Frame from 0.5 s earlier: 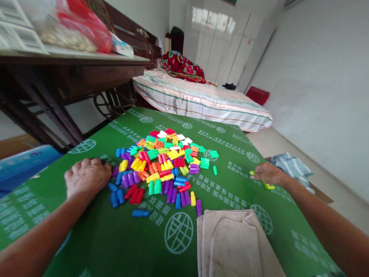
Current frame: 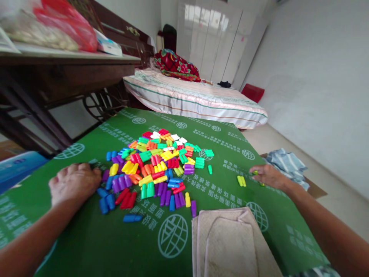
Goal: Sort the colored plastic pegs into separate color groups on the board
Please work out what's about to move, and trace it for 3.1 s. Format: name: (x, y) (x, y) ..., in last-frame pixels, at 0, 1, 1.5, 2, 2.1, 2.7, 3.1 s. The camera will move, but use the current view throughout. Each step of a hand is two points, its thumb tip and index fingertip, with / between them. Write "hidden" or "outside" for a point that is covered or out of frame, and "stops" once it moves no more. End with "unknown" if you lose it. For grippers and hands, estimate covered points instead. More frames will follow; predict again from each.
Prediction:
lime green peg piece: (241, 181) (248, 172) (249, 174) stops

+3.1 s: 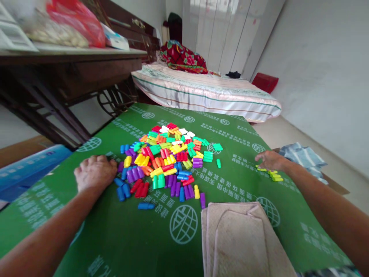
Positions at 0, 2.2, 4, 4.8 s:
lime green peg piece: (277, 178) hidden (267, 178) (265, 184)

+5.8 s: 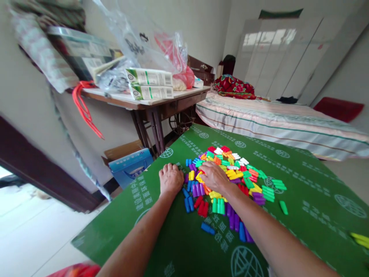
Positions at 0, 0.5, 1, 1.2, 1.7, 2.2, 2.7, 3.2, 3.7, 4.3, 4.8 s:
lime green peg piece: hidden hidden (200, 170) (200, 170) (227, 190) (327, 225) (360, 227) (342, 224) (338, 224) (337, 229) (337, 229)
left hand: (180, 170)/(177, 170) (180, 171)/(177, 170) (180, 172)/(178, 170) (180, 172)/(177, 170) (181, 169)/(177, 168) (184, 165)/(177, 165) (185, 164)/(178, 164) (185, 164)/(177, 165) (187, 163)/(179, 164) stops
right hand: (201, 175)/(201, 175) (203, 177)/(207, 183) (204, 172)/(199, 171) (203, 172)/(201, 172) (230, 197)/(227, 190) (332, 235)/(320, 221) (360, 235)/(362, 240) (359, 227)/(352, 225) (340, 225)/(335, 221) (347, 230)/(333, 217) (335, 220)/(347, 230)

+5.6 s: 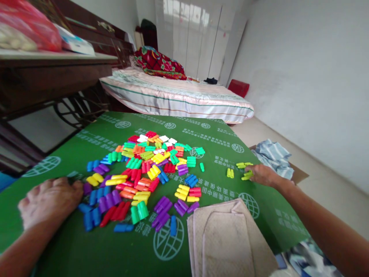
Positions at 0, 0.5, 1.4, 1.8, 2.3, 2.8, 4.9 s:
lime green peg piece: (230, 173) (230, 173) (238, 175) (238, 174) (235, 173) (239, 169) (247, 172)
right hand: (253, 179)/(246, 174) (256, 179)/(247, 175) (243, 177)/(236, 173) (244, 170)/(239, 167) (235, 176)/(238, 175) (242, 173)/(236, 169) (256, 175)/(253, 167)

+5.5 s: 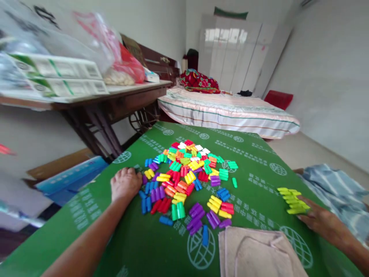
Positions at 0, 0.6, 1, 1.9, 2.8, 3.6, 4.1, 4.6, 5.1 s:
lime green peg piece: hidden hidden hidden (178, 158) (297, 188) (300, 193) (304, 198) stops
right hand: (299, 214)/(290, 194) (232, 200)/(227, 196) (189, 170)/(185, 167) (183, 167)/(180, 167) (300, 193)/(293, 188) (305, 199)/(299, 193) (304, 191)/(300, 189) (224, 181)/(221, 184) (224, 177)/(221, 179)

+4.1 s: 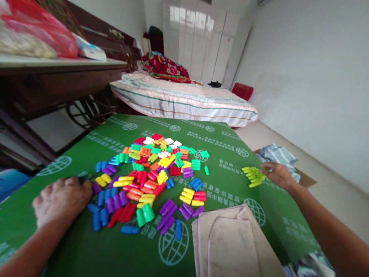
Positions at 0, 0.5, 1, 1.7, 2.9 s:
left hand: (91, 180)/(77, 185) (90, 181)/(78, 184) (84, 185)/(75, 187) (75, 189)/(72, 190) unknown
right hand: (261, 170)/(259, 169) (196, 175)/(193, 178) (197, 171)/(194, 173) (195, 174)/(193, 176) (192, 169)/(189, 171)

